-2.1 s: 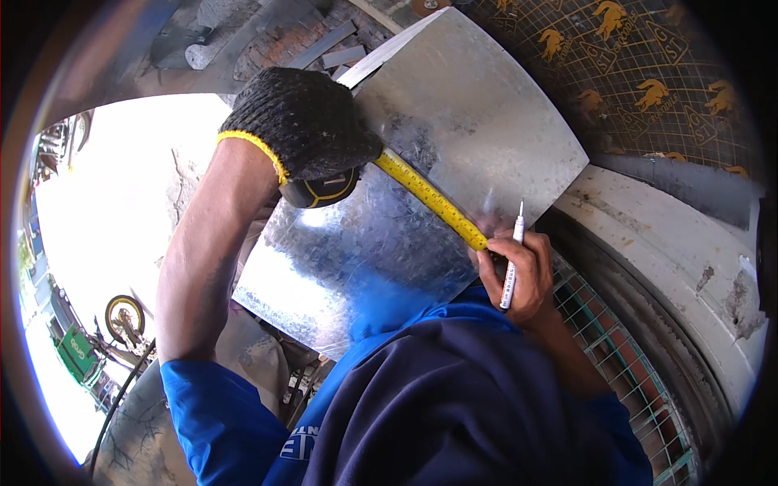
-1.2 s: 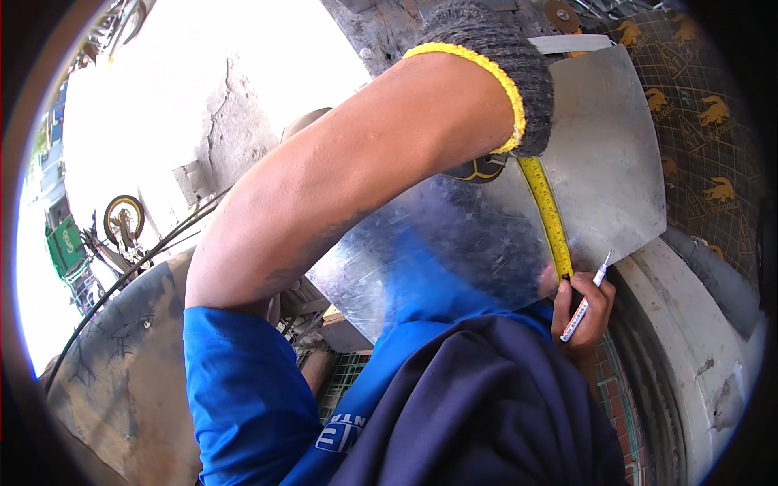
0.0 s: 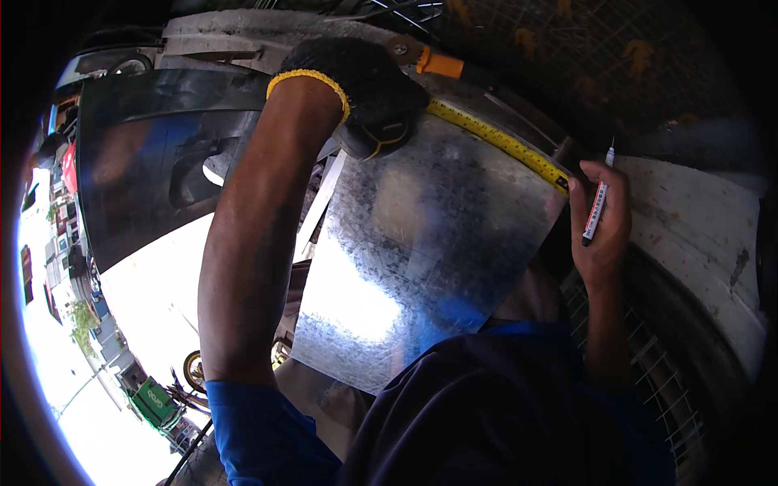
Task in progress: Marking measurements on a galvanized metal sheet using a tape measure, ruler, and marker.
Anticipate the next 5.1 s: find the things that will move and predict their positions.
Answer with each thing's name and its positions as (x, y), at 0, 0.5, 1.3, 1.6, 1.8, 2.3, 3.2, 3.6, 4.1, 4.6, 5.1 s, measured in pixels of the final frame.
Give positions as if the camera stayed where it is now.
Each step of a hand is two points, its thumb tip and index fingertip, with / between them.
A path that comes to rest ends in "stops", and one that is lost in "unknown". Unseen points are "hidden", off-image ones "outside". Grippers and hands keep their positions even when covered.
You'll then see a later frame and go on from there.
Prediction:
black and yellow tape measure: (377, 136) (387, 138) (404, 149) (404, 149) (404, 150) (408, 152) (345, 252) (305, 211) hidden hidden hidden
white marker pen: (598, 202) (566, 122) (531, 110) (529, 110) (526, 109) (528, 111) (705, 186) (614, 206) (608, 232) (614, 243) (611, 234)
flat metal ruler strip: (307, 142) (307, 142) (307, 142) (307, 142) (307, 142) (307, 142) (307, 142) (307, 142) (315, 133) (345, 112) (334, 106)
left hand: (415, 91)/(369, 80) (427, 90)/(381, 88) (417, 97)/(383, 95) (429, 100)/(394, 94) (431, 101)/(395, 92) (432, 105)/(396, 94) (364, 209)/(349, 188) (304, 185)/(284, 189) (330, 173)/(322, 159) (317, 168)/(311, 168) (311, 177)/(307, 151)
right hand: (575, 183)/(587, 165) (506, 60)/(498, 62) (495, 76)/(505, 109) (492, 77)/(501, 110) (489, 76)/(498, 110) (492, 78)/(499, 110) (739, 155)/(672, 105) (588, 166)/(563, 162) (569, 191)/(551, 183) (580, 199)/(561, 192) (577, 193)/(561, 188)

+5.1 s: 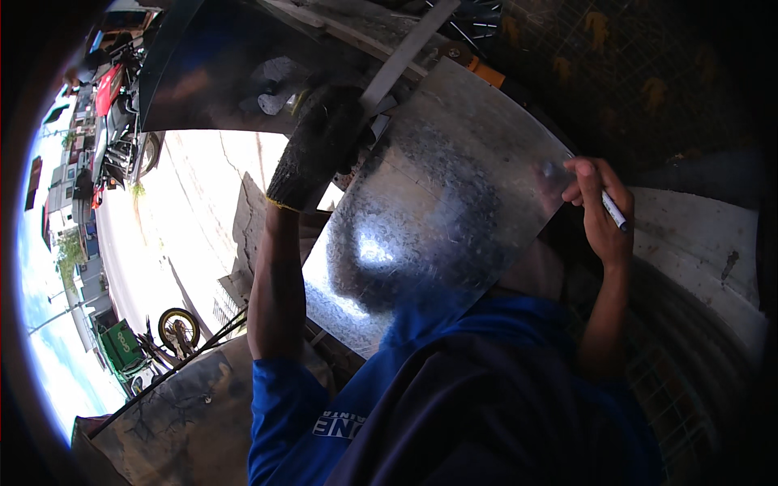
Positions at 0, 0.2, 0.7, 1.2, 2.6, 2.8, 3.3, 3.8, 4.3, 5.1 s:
white marker pen: (610, 207) (606, 206) (601, 194) (538, 72) (532, 56) (532, 56) (526, 56) (526, 56) (524, 57) (530, 56)
flat metal ruler strip: (395, 67) (423, 94) (428, 132) (430, 126) (430, 144) (430, 143) (433, 135) (434, 132) (430, 136) (431, 139)
left hand: (363, 113)/(361, 97) (395, 146)/(390, 113) (402, 158)/(381, 146) (400, 199)/(379, 161) (405, 204)/(388, 176) stops
right hand: (582, 163)/(569, 168) (576, 162)/(562, 168) (573, 146)/(553, 152) (500, 54)/(503, 66) (502, 59)/(500, 60) (502, 59)/(499, 60) (495, 58)/(494, 62) (495, 57)/(493, 62) (496, 55)/(490, 69) (499, 57)/(496, 61)

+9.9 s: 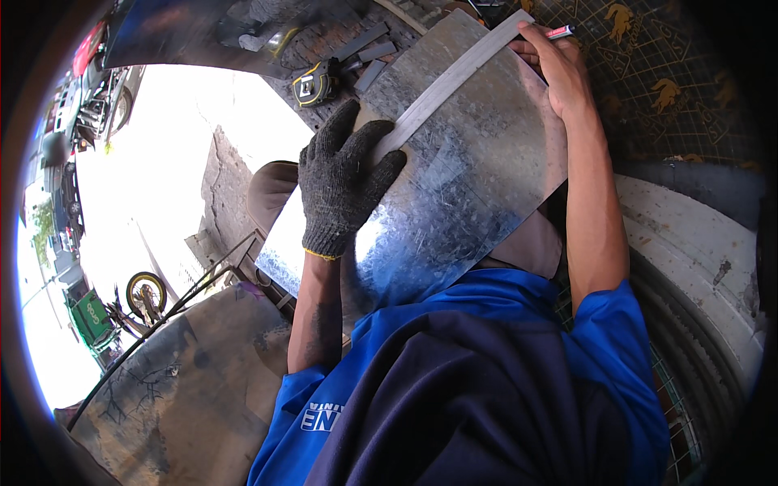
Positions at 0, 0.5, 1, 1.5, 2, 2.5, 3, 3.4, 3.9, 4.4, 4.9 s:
white marker pen: (557, 33) (556, 32) (555, 33) (556, 33) (555, 33) (556, 33) (555, 32) (556, 34) (552, 31) (553, 33) (602, 63)
right hand: (522, 28)/(516, 30) (521, 29)/(515, 29) (522, 28)/(516, 30) (521, 29)/(515, 30) (520, 29)/(515, 30) (521, 30)/(515, 31) (521, 29)/(514, 31) (523, 29)/(516, 29) (519, 29)/(514, 28) (519, 30)/(512, 30) (584, 36)/(564, 26)

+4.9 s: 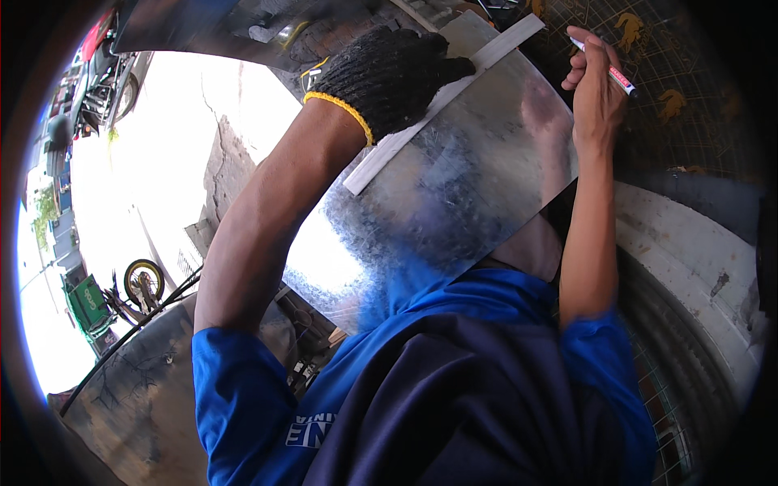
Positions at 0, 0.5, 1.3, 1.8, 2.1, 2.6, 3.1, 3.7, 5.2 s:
white marker pen: (608, 69) (478, 151) (466, 149) (502, 115) (525, 97) (582, 57) (612, 116) (599, 100) (534, 154)
flat metal ruler strip: (440, 97) (453, 93) (453, 95) (454, 95) (451, 97) (449, 96) (458, 89) (462, 157) (448, 166)
left hand: (427, 74)/(463, 66) (454, 70)/(441, 47) (440, 71)/(437, 59) (434, 75)/(455, 64) (420, 89)/(460, 64) (408, 97)/(452, 65) (426, 141)/(421, 107) (397, 190)/(411, 154) (463, 138)/(469, 125)
right hand: (590, 42)/(572, 31) (449, 150)/(450, 139) (442, 149)/(439, 136) (474, 116)/(473, 107) (496, 92)/(496, 85) (554, 46)/(551, 41) (593, 96)/(588, 89) (575, 77)/(566, 65) (498, 122)/(464, 97)

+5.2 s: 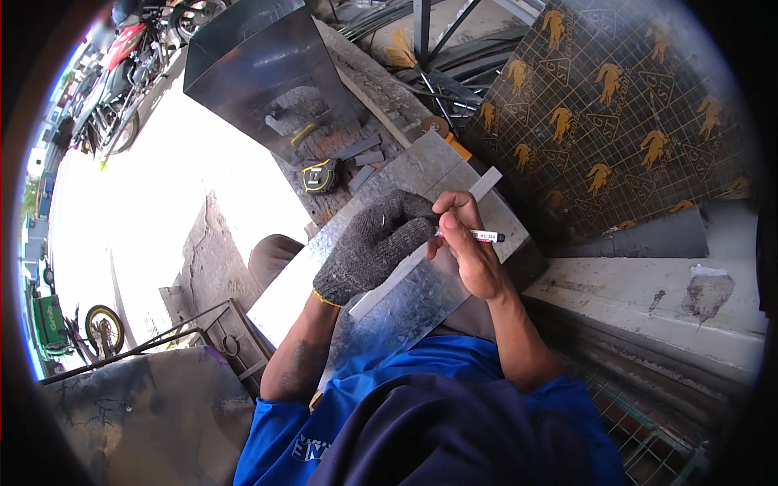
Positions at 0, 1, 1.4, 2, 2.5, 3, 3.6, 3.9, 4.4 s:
white marker pen: (475, 236) (388, 255) (443, 112) hidden hidden hidden hidden hidden hidden
open sheet-metal box with inner grate: (267, 79) (267, 79) (267, 79) (285, 53) (307, 49) (314, 43) (290, 26) (274, 42) (279, 41)
left hand: (428, 228)/(431, 220) (408, 267)/(393, 232) (236, 194)/(231, 162) (202, 79)/(234, 74) (251, 78)/(270, 76) (254, 84)/(259, 79) (234, 65)/(244, 60) (241, 54)/(248, 46) (230, 70)/(241, 75)
right hand: (451, 216)/(429, 200) (401, 253)/(405, 227) (424, 136)/(425, 158) outside/(337, 25) (348, 23)/(337, 36) (362, 32)/(352, 47) (326, 10)/(316, 31) (293, 13)/(291, 30) (312, 15)/(312, 31)

